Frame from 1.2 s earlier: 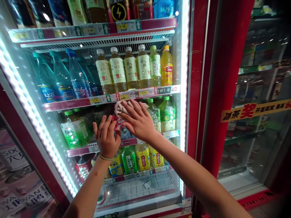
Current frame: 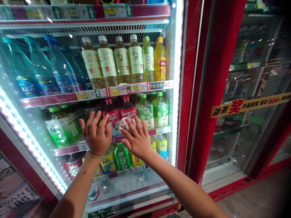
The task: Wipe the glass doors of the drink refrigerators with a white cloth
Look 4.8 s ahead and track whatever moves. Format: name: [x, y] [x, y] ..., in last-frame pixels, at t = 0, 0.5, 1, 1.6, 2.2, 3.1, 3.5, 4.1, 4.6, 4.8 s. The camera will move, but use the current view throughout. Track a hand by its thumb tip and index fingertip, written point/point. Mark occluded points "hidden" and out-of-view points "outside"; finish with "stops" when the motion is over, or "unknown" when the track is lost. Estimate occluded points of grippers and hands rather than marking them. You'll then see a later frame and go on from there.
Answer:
white cloth: [126, 124] [166, 123] [180, 126] [110, 135] [99, 135] [97, 144] [97, 152] [83, 109] [74, 129] [76, 115]
left hand: [108, 125]/[109, 115] [109, 125]/[109, 115] [109, 126]/[109, 115] [83, 138]/[82, 127] [84, 137]/[78, 127] [83, 139]/[79, 129] [79, 141]/[79, 130] [85, 153]/[80, 144] [97, 164]/[86, 154] [96, 173]/[86, 162]
right hand: [125, 137]/[123, 124] [155, 131]/[160, 119] [167, 135]/[168, 124] [111, 147]/[107, 136] [102, 145]/[95, 134] [105, 148]/[92, 140] [105, 153]/[93, 145] [92, 131]/[78, 121] [85, 138]/[68, 132] [86, 133]/[69, 126]

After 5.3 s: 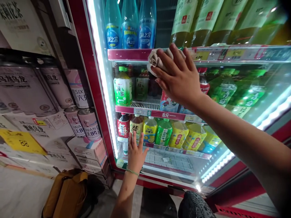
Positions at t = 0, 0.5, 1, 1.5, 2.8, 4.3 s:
white cloth: [157, 60] [138, 78] [122, 100] [112, 102] [139, 109] [139, 67]
left hand: [146, 146]/[142, 134] [145, 146]/[143, 133] [144, 140]/[138, 125] [143, 138]/[136, 123] [142, 138]/[133, 123] [142, 118]/[132, 100]
right hand: [154, 91]/[147, 77] [141, 98]/[130, 86] [130, 105]/[119, 97] [121, 106]/[110, 102] [147, 119]/[136, 111] [138, 86]/[130, 72]

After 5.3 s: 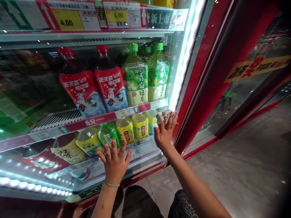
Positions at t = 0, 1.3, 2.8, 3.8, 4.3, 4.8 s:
white cloth: [164, 116] [158, 124] [170, 119] [123, 150] [109, 152] [94, 154]
left hand: [131, 148]/[125, 140] [130, 147]/[126, 141] [129, 150]/[124, 144] [100, 166]/[86, 162] [93, 170]/[82, 163] [84, 176]/[63, 173]
right hand: [153, 129]/[152, 119] [151, 135]/[153, 125] [156, 128]/[155, 118] [120, 159]/[116, 153] [110, 160]/[102, 153] [100, 163]/[85, 159]

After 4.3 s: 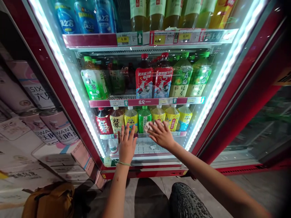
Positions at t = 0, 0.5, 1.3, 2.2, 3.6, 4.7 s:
white cloth: [149, 127] [140, 124] [122, 136] [202, 119] [85, 128] [117, 136]
left hand: [135, 137]/[135, 125] [129, 138]/[124, 127] [115, 140]/[107, 129] [124, 140]/[115, 129] [93, 155]/[87, 147] [106, 146]/[106, 140]
right hand: [148, 133]/[145, 126] [142, 132]/[136, 124] [126, 140]/[117, 133] [193, 127]/[195, 124] [95, 134]/[84, 132] [123, 141]/[117, 141]

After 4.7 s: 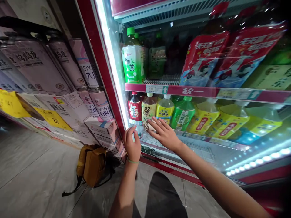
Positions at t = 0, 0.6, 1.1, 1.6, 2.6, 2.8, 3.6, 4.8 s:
white cloth: [147, 125] [143, 115] [165, 121] [180, 124] [173, 137] [135, 124] [152, 129] [148, 129]
left hand: [136, 132]/[137, 126] [139, 116]/[136, 113] [156, 122]/[158, 117] [172, 124]/[173, 123] [160, 133]/[156, 132] [144, 126]/[144, 125] [149, 127]/[147, 128] [145, 125]/[143, 127]
right hand: [153, 132]/[146, 130] [189, 136]/[193, 125] [184, 140]/[190, 131] [209, 145]/[227, 136] [215, 156]/[233, 145] stops

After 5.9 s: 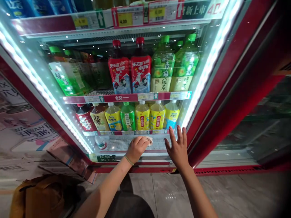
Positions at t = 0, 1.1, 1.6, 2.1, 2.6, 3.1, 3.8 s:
white cloth: [148, 141] [191, 133] [204, 110] [150, 101] [116, 118] [102, 137] [107, 103]
left hand: [146, 139]/[151, 139] [189, 132]/[192, 133] [199, 112]/[204, 109] [149, 109]/[156, 104] [112, 122]/[118, 120] [99, 135]/[100, 133] [89, 147]/[91, 139]
right hand: [166, 139]/[170, 129] [195, 140]/[196, 129] [194, 143]/[193, 132] [178, 142]/[179, 131] [150, 145]/[147, 137] [129, 152]/[126, 141] [106, 121]/[98, 116]

